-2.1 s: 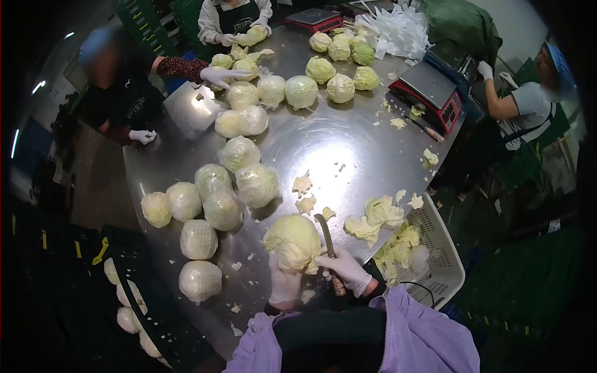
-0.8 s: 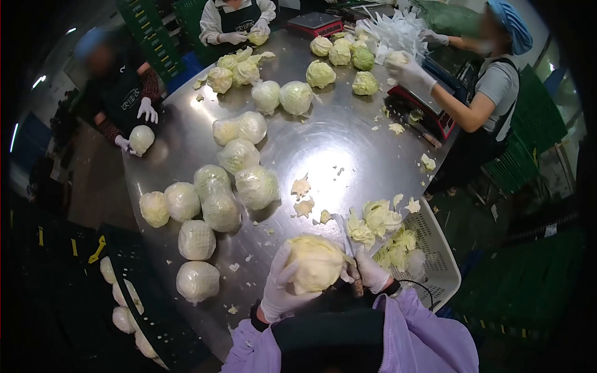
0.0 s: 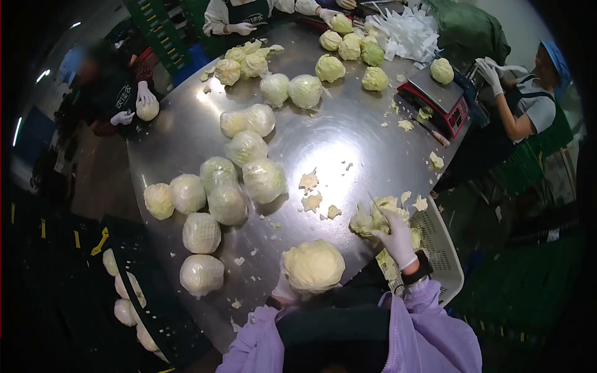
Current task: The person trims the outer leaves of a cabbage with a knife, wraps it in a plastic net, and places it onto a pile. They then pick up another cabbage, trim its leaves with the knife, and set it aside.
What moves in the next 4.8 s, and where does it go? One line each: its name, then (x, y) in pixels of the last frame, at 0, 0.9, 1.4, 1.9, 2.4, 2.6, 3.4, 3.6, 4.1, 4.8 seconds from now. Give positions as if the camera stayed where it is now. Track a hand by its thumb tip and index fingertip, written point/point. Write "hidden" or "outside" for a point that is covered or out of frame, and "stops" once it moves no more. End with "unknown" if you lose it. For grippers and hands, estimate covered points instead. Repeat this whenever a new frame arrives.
curved knife with wooden handle: (382, 216) (347, 244) (346, 273) (345, 281) (312, 261) (315, 258) (321, 243) (352, 222) (358, 220) (348, 210)
pale cabbage: (313, 266) (326, 252) (332, 240) (318, 252) (302, 265) (304, 266) (307, 261) (302, 260) (305, 259) (342, 173)
left hand: (303, 266)/(313, 245) (310, 250)/(304, 239) (291, 283)/(291, 275) (309, 266)/(296, 227) (302, 269)/(299, 245) (303, 269)/(303, 246) (296, 259)/(303, 247) (283, 252)/(301, 245) (282, 252)/(300, 240) (173, 238)/(172, 224)
right hand: (370, 233)/(366, 222) (348, 248)/(332, 244) (352, 233)/(325, 236) (344, 237)/(324, 240) (319, 267)/(315, 247) (319, 267)/(315, 248) (319, 256)/(326, 240) (337, 236)/(338, 235) (348, 218)/(342, 224) (359, 174)/(340, 178)

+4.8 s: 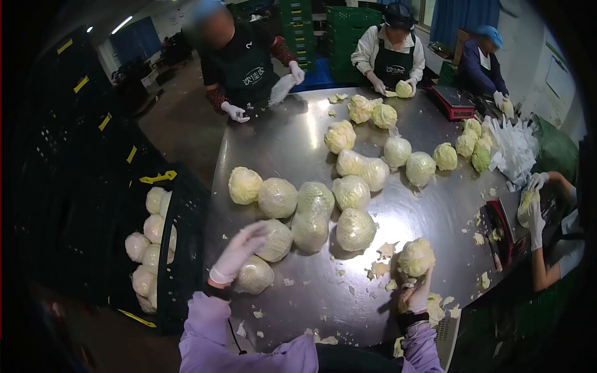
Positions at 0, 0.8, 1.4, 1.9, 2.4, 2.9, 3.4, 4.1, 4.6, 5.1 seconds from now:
curved knife with wooden handle: (407, 291) (391, 307) (379, 319) (388, 266) (427, 311) (382, 298) (363, 318) (365, 329) (380, 312) (375, 307)
pale cabbage: (416, 257) (463, 160) stops
pale cabbage: (244, 186) (239, 187) (339, 277) (355, 317) (336, 298) (336, 298) (342, 312) (370, 316) (374, 315) (377, 309)
plastic-wrapped cabbage: (253, 275) (253, 275) (253, 275) (253, 275) (251, 270) (289, 244) (273, 249) stops
left hand: (263, 240)/(264, 224) (229, 183)/(226, 183) (314, 280)/(315, 262) (341, 323)/(330, 297) (248, 278)/(224, 268) (293, 254)/(264, 240) (333, 322)/(316, 289) (358, 326)/(346, 297) (355, 327)/(347, 293) (362, 317)/(351, 288)
right hand: (433, 267)/(415, 262) (445, 339)/(450, 336) (371, 329)/(372, 320) (383, 265)/(391, 255) (418, 315)/(426, 303) (371, 304)/(373, 290) (354, 323)/(352, 311) (366, 339)/(368, 338) (374, 320)/(375, 310) (375, 314)/(384, 300)

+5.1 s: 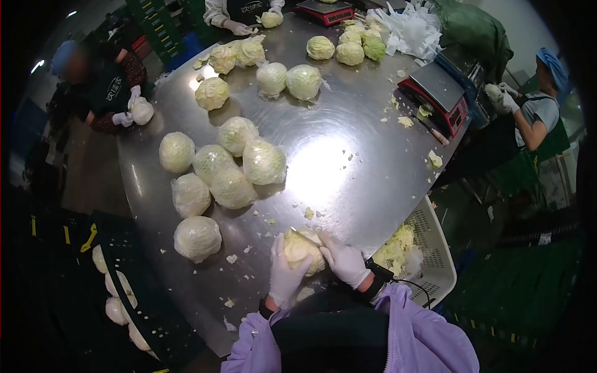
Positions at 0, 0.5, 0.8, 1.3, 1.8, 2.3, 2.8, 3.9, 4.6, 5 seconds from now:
curved knife with wooden handle: (317, 242) (316, 238) (322, 219) (330, 223) (326, 241) (333, 240) (325, 230) (309, 237) (319, 248) (292, 232)
pale cabbage: (303, 251) (298, 256) (308, 257) (293, 275) (295, 267) (287, 274) (283, 274) (294, 272) (271, 264) (266, 269)
left hand: (310, 259)/(281, 235) (313, 263)/(283, 238) (319, 262)/(288, 237) (296, 280)/(272, 253) (302, 275)/(271, 260) (284, 291)/(259, 266) (298, 289)/(265, 262) (294, 288)/(274, 255) (279, 273)/(250, 249) (259, 270)/(240, 249)
right hand: (322, 250)/(323, 231) (322, 243)/(318, 231) (330, 228)/(327, 226) (332, 228)/(327, 231) (320, 257)/(320, 239) (319, 256)/(317, 251) (314, 246)/(314, 242) (310, 244)/(314, 240) (311, 271)/(310, 245) (291, 247)/(294, 227)

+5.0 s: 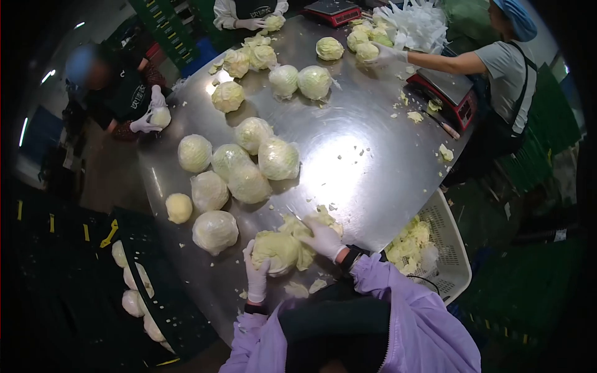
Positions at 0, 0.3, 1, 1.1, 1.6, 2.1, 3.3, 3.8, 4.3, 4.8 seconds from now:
curved knife with wooden handle: (305, 224) (373, 217) (329, 225) (328, 226) (321, 232) (351, 207) (394, 221) (356, 220) (312, 217) (325, 226)
pale cabbage: (275, 253) (276, 255) (312, 251) (315, 250) (314, 247) (309, 214) (294, 237) (362, 183) (356, 55) (356, 55)
left hand: (272, 260)/(255, 240) (247, 253)/(267, 237) (280, 242)/(310, 236) (286, 243)/(313, 240) (318, 257)/(296, 231) (284, 214)/(285, 210) (265, 230)/(287, 219) (228, 223)/(229, 209) (185, 203)/(167, 205) (162, 220)/(180, 204)
right hand: (304, 238)/(307, 219) (370, 229)/(372, 217) (330, 258)/(332, 225) (322, 261)/(329, 223) (328, 240)/(332, 233) (345, 214)/(343, 207) (393, 232)/(396, 222) (367, 186)/(345, 188) (309, 216)/(307, 201) (392, 208)/(393, 198)

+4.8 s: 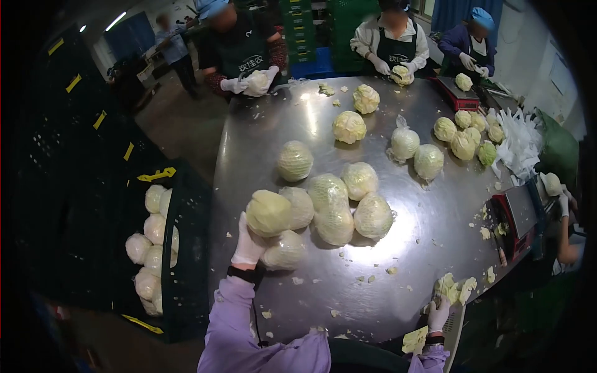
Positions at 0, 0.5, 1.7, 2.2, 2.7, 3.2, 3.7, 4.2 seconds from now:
curved knife with wooden handle: (390, 299) (400, 314) (380, 312) (375, 310) (382, 309) (401, 301) (378, 304) hidden
small pale cabbage: (269, 214) (394, 299) (374, 312) (357, 320) (371, 316) (370, 312) (365, 301) (367, 306)
left hand: (243, 214)/(266, 207) (383, 322)/(383, 289) (378, 325)/(374, 297) (354, 334)/(346, 300) (376, 329)/(371, 299) (372, 323)/(369, 296) (359, 294)/(367, 292) (356, 304)/(360, 297)
right hand: (433, 303)/(439, 295) (410, 305)/(394, 298) (379, 325)/(381, 320) (370, 320)/(365, 312) (381, 319)/(388, 315) (394, 308)/(392, 307) (380, 314)/(393, 295) (403, 306)/(401, 300)

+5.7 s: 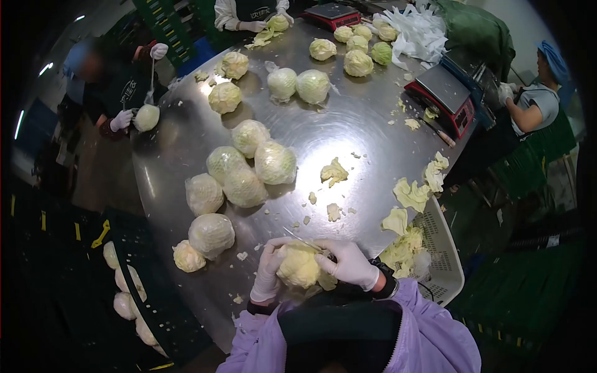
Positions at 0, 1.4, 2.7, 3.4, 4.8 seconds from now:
curved knife with wooden handle: (310, 245) (333, 237) (333, 261) (342, 250) (340, 226)
small pale cabbage: (298, 266) (346, 86) stops
small pale cabbage: (189, 256) (183, 262) (315, 256) (319, 259) (312, 262)
left hand: (279, 252)/(294, 241) (192, 266)/(170, 261) (330, 269)/(302, 242) (330, 274)/(307, 243) (311, 273)/(298, 243)
right hand: (315, 257)/(316, 244) (338, 247)/(344, 221) (347, 276)/(344, 263) (341, 259)/(339, 256) (335, 235)/(336, 235)

